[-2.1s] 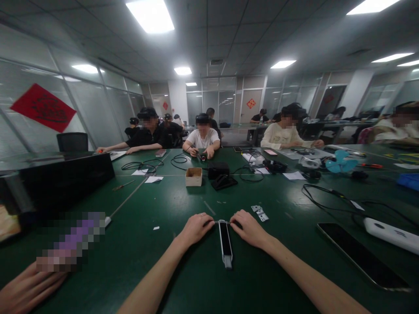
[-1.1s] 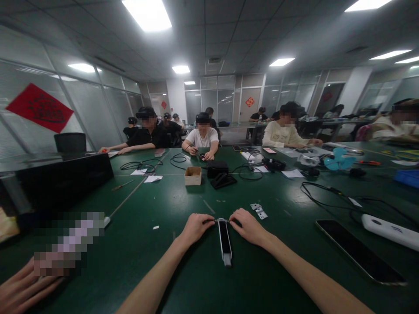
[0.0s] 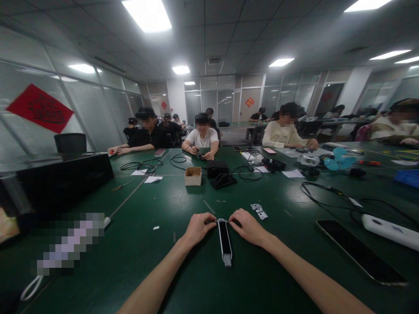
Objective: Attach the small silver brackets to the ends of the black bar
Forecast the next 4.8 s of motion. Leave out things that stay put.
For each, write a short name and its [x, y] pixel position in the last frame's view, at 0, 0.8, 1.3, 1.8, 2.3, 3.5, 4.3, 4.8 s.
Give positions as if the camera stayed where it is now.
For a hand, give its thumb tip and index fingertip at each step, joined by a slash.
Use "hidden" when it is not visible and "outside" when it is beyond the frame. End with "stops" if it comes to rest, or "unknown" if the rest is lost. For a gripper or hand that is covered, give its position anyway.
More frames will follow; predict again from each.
right hand: [231, 223]/[230, 224] [232, 223]/[230, 224] [232, 222]/[230, 223] [242, 210]/[241, 211] [252, 209]/[249, 209] [251, 211]/[250, 215] [249, 209]/[247, 210] [238, 216]/[235, 219]

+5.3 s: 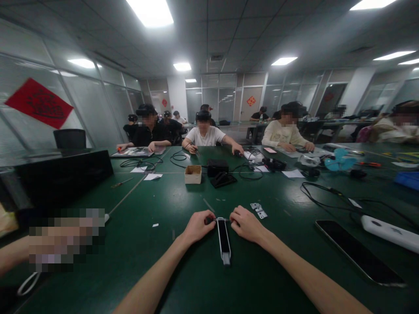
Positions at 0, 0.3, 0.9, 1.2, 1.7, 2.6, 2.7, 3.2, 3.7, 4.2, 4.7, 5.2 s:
right hand: [235, 221]/[233, 224] [234, 221]/[232, 225] [233, 218]/[228, 219] [228, 219]/[226, 218] [224, 222]/[224, 224] [232, 222]/[230, 222] [232, 222]/[229, 222] [232, 221]/[229, 222] [232, 220]/[230, 220] [249, 212]/[246, 213] [253, 212]/[251, 214] [251, 212]/[251, 215]

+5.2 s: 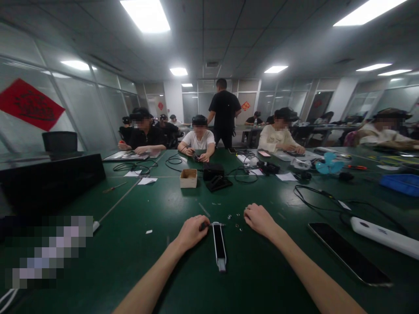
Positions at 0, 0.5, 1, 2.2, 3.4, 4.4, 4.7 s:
right hand: [247, 217]/[246, 220] [240, 215]/[240, 218] [242, 216]/[242, 219] [227, 225]/[225, 227] [224, 229]/[222, 226] [224, 228]/[222, 226] [225, 227]/[224, 223]

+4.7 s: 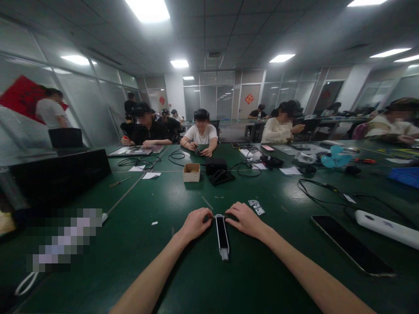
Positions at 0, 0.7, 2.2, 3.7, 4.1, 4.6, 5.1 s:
right hand: [228, 218]/[226, 214] [246, 220]/[245, 221] [246, 217]/[243, 216] [227, 219]/[224, 215] [226, 219]/[223, 216] [228, 218]/[225, 211] [255, 208]/[261, 204]

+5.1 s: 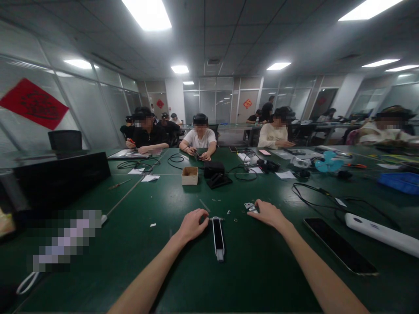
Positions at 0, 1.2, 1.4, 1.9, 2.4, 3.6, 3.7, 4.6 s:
small silver bracket: [253, 210] [215, 220] [205, 213] [203, 220] [207, 223] hidden hidden hidden
small silver bracket: [248, 205] [248, 205] [248, 205] [248, 205] [248, 205] [248, 203] [246, 203] [227, 219]
left hand: [207, 219]/[208, 218] [214, 218]/[213, 213] [203, 211]/[203, 207] [201, 216]/[203, 217] [207, 219]/[207, 220] stops
right hand: [250, 211]/[256, 207] [220, 221]/[217, 221] [225, 217]/[221, 213] [225, 220]/[224, 220] [226, 221]/[224, 221] [250, 205]/[250, 207] [247, 206]/[247, 207] [225, 222]/[223, 219]

